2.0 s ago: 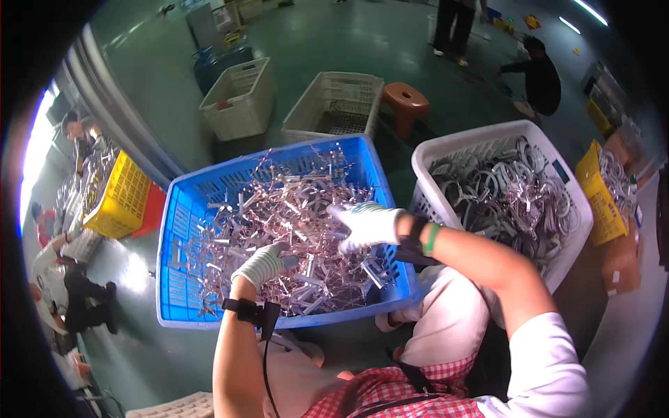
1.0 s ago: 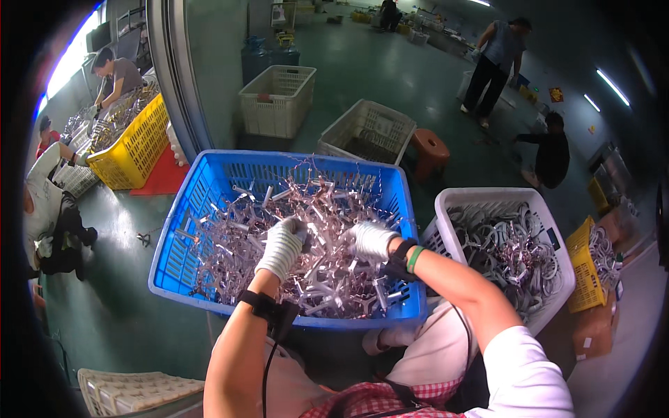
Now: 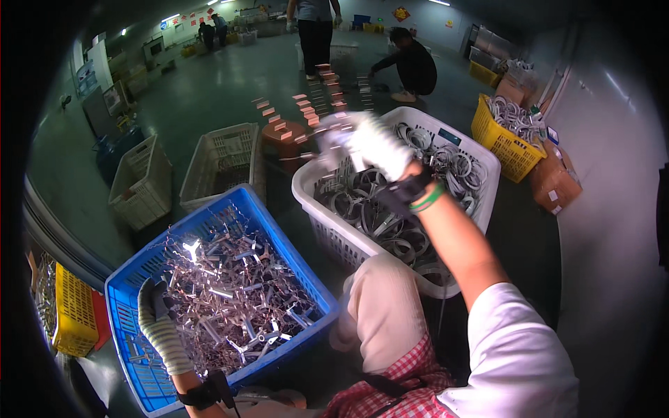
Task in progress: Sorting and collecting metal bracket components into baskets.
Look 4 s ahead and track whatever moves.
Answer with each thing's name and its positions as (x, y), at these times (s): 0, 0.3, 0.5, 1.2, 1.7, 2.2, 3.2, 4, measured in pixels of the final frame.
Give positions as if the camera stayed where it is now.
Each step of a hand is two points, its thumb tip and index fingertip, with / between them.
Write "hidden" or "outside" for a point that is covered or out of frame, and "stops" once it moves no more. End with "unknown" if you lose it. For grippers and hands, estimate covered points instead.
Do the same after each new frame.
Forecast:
bunch of metal brackets: (319, 123) (410, 176) (412, 176) (412, 176) (412, 176) (412, 176) (412, 176) hidden
bunch of metal brackets: hidden hidden hidden (211, 275) (202, 291) (209, 281) (126, 200) (414, 189)
left hand: (156, 293)/(150, 280) (151, 295)/(144, 284) (151, 293)/(144, 282) (211, 310)/(202, 306) (214, 317)/(207, 313) (209, 298)/(209, 298) (112, 262)/(114, 239) (289, 244)/(287, 229)
right hand: (331, 140)/(323, 131) (434, 170)/(427, 151) (352, 172)/(348, 145) (212, 259)/(216, 254) (206, 281)/(206, 278) (214, 280)/(217, 273) (126, 200)/(125, 194) (445, 185)/(448, 171)

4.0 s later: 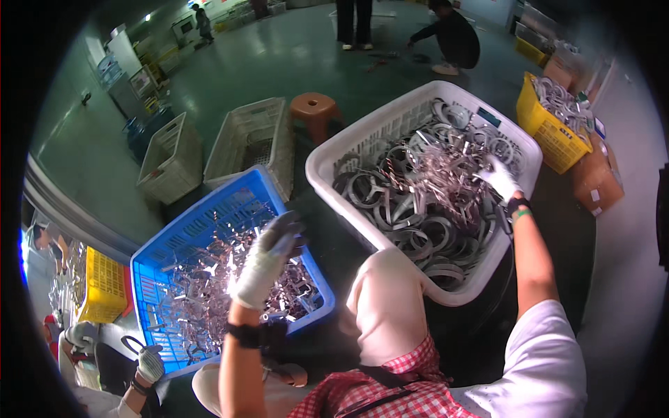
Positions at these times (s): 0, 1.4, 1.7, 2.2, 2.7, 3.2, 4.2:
bunch of metal brackets: (447, 172) (417, 191) (417, 191) (417, 191) (417, 191) hidden hidden
small bunch of metal brackets: hidden (243, 268) (236, 270) (198, 224) (398, 90) (347, 205) hidden
left hand: (292, 234)/(295, 215) (175, 389)/(168, 377) outside (163, 399)/(159, 408) outside (152, 291)/(154, 290) (177, 304)/(189, 312)
right hand: (481, 173)/(486, 157) (251, 277)/(249, 270) (243, 262)/(245, 254) (200, 215)/(204, 213) (414, 77)/(412, 79) (284, 201)/(279, 173) (198, 303)/(197, 275)

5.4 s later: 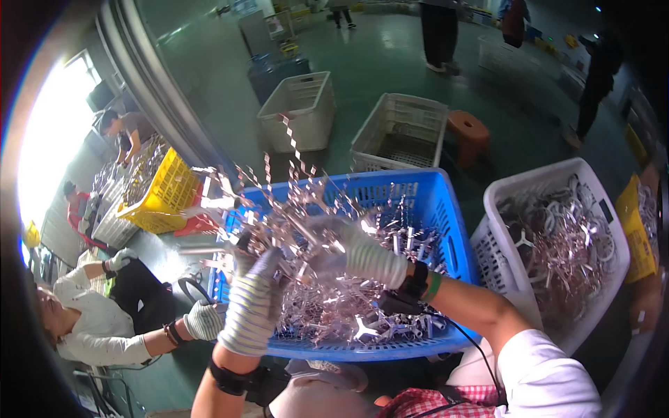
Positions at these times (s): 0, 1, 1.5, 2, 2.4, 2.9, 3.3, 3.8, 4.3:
bunch of metal brackets: (274, 219) (585, 235) (574, 236) stops
bunch of metal brackets: hidden hidden hidden (379, 265) (362, 268) (381, 255) stops
left hand: (276, 255)/(256, 228) (593, 262)/(599, 236) (400, 218)/(398, 204) (337, 255)/(334, 262) (356, 263)/(358, 262) (375, 255)/(367, 255) (365, 255)/(363, 258) stops
right hand: (316, 269)/(309, 227) (605, 251)/(616, 230) (605, 229)/(604, 234) (403, 266)/(414, 261) (375, 267)/(385, 244) (392, 269)/(384, 253) (387, 270)/(391, 264) stops

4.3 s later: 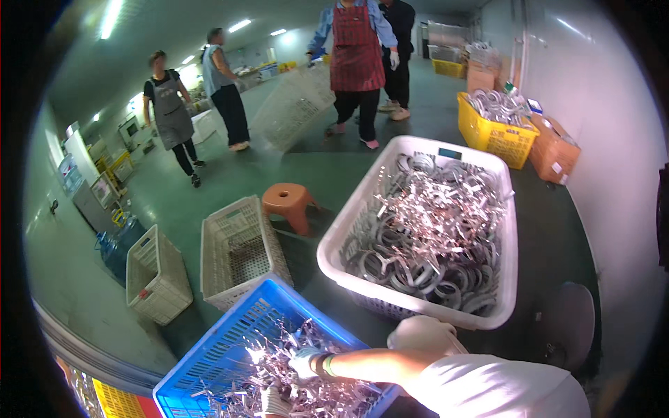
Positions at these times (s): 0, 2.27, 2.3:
bunch of metal brackets: (282, 371) (439, 193) (439, 192)
left hand: (276, 381)/(278, 382) (324, 324)/(307, 303) (305, 335)/(290, 316)
right hand: (304, 374)/(298, 367) (457, 184)/(457, 179) (459, 180)/(457, 178)

